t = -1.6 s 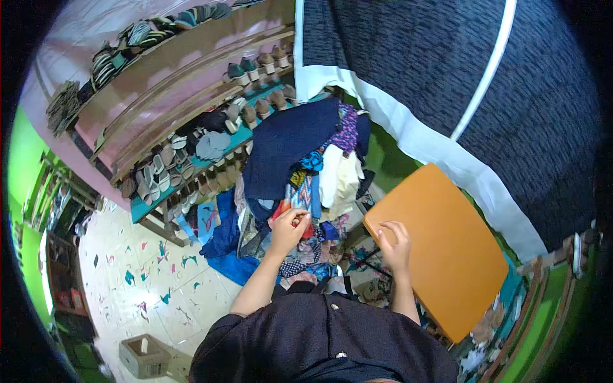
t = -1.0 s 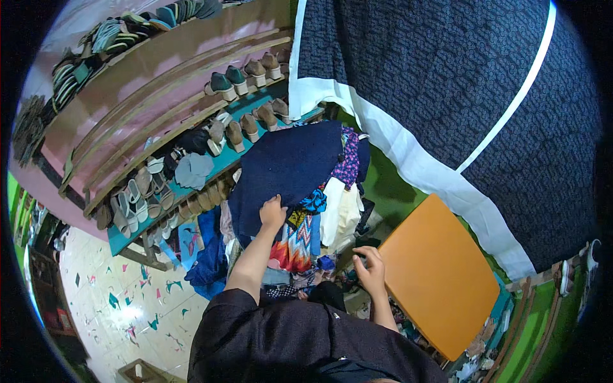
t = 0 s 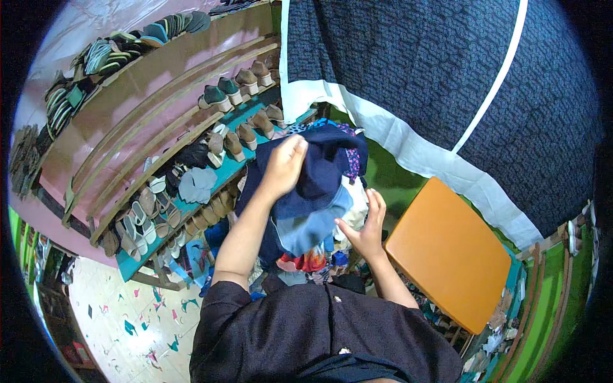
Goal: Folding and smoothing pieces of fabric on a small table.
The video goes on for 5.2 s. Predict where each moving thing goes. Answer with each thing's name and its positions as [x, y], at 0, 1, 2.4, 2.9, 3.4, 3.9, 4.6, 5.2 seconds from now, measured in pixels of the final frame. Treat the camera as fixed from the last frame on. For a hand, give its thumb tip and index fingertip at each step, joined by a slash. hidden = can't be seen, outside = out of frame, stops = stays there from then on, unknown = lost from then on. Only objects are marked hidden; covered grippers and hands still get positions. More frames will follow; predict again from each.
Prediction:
navy denim fabric: [311, 182] [355, 267] outside outside outside outside outside outside
left hand: [306, 145]/[304, 153] [305, 241]/[311, 219] outside/[413, 360] [413, 369]/[419, 363] [456, 369]/[452, 371] [484, 338]/[476, 340] outside/[450, 377] [398, 339]/[410, 338]
right hand: [344, 220]/[367, 194] [443, 317]/[442, 311] [425, 378]/[435, 375] [468, 376]/[482, 373] outside outside outside outside

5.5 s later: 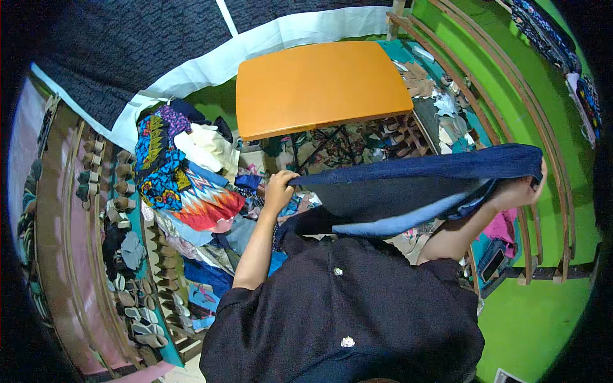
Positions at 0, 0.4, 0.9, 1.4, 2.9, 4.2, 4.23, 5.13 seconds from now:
navy denim fabric: [402, 191] [370, 143] [360, 189] [354, 202] [344, 217] [301, 183] [302, 180] [312, 176]
left hand: [287, 183]/[293, 174] [218, 112]/[230, 110] [289, 163]/[294, 168] [353, 175]/[351, 184] [343, 192]/[344, 206] [173, 137]/[189, 131] [174, 136]/[189, 131] [180, 146]/[189, 151]
right hand: [529, 162]/[536, 156] [534, 93]/[536, 90] [436, 174]/[429, 174] [369, 191]/[369, 180] [304, 201]/[299, 198] [365, 203]/[364, 204] [368, 199]/[366, 199] [413, 153]/[416, 145]

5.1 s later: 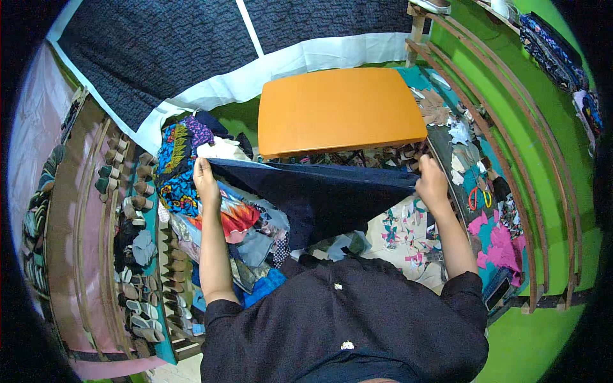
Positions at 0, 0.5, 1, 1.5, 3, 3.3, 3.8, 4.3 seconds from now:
navy denim fabric: [321, 196] [320, 169] [332, 147] [326, 142] [340, 71] [332, 63] [336, 108] [334, 119]
left hand: [202, 158]/[210, 164] [187, 124]/[194, 131] [209, 96]/[208, 98] [184, 94]/[191, 96] [217, 29]/[218, 26] [240, 41]/[236, 39] [306, 108]/[294, 99] [321, 128]/[314, 119]
right hand: [419, 180]/[422, 171] [442, 139]/[443, 139] [465, 99]/[463, 98] [466, 77]/[458, 68] [418, 27]/[449, 18] [388, 31]/[409, 21] [367, 105]/[372, 91] [362, 125]/[367, 113]

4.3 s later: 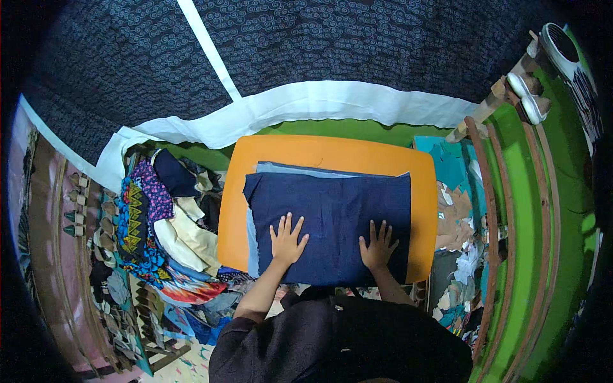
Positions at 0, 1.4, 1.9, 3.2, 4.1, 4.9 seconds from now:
navy denim fabric: [329, 225] [327, 209] [324, 218] [325, 218] [333, 216] [324, 224]
left hand: [308, 237]/[302, 218] [258, 247]/[252, 247] [262, 275]/[235, 275] [305, 269]/[296, 254] [292, 203]/[285, 187] [246, 257]/[236, 249]
right hand: [362, 243]/[374, 226] [338, 234]/[347, 214] [343, 227]/[350, 205] [378, 265]/[386, 248] [383, 211]/[391, 193] [385, 277]/[390, 261]

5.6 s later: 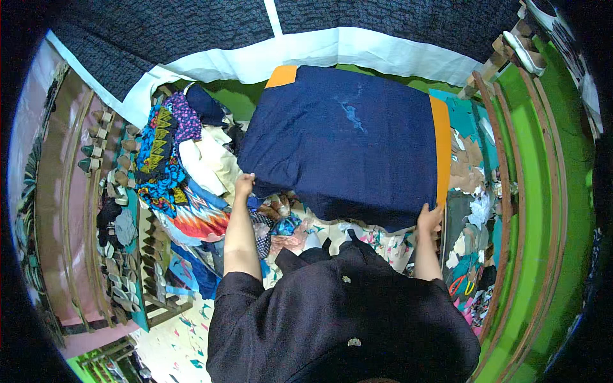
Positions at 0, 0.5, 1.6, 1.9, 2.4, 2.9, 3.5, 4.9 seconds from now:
navy denim fabric: [345, 148] [341, 146] [352, 135] [357, 128] [356, 129] [352, 134] [340, 137] [324, 137]
left hand: [251, 173]/[251, 181] [244, 165]/[241, 168] [294, 107]/[287, 99] [309, 95]/[290, 85] [303, 97]/[298, 97] [293, 105]/[282, 91] [265, 190]/[249, 192] [357, 190]/[353, 185]
right hand: [427, 205]/[441, 204] [434, 209]/[437, 210] [422, 162]/[436, 158] [421, 154]/[435, 153] [423, 133]/[435, 130] [433, 150]/[435, 150] [419, 185]/[436, 178] [367, 182]/[370, 188]

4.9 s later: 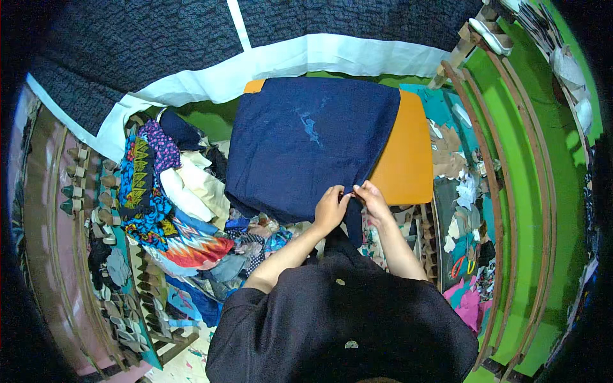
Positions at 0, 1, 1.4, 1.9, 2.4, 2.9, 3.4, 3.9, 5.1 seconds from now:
navy denim fabric: [306, 148] [274, 155] [265, 205] [284, 262] [331, 334] [366, 293] [363, 137] [337, 140] [303, 145]
left hand: [347, 196]/[342, 191] [214, 242]/[208, 241] [156, 287]/[147, 282] [159, 344]/[160, 348] [188, 343]/[182, 345] [209, 260]/[202, 255] [226, 72]/[224, 57] [273, 135]/[265, 125] [225, 140]/[213, 130]
right hand: [356, 186]/[360, 192] [341, 158]/[339, 155] [299, 234]/[298, 234] [353, 270]/[348, 265] [448, 266]/[453, 257] [489, 242]/[489, 231] [474, 130]/[486, 123] [357, 157]/[366, 141] [359, 168]/[368, 150]

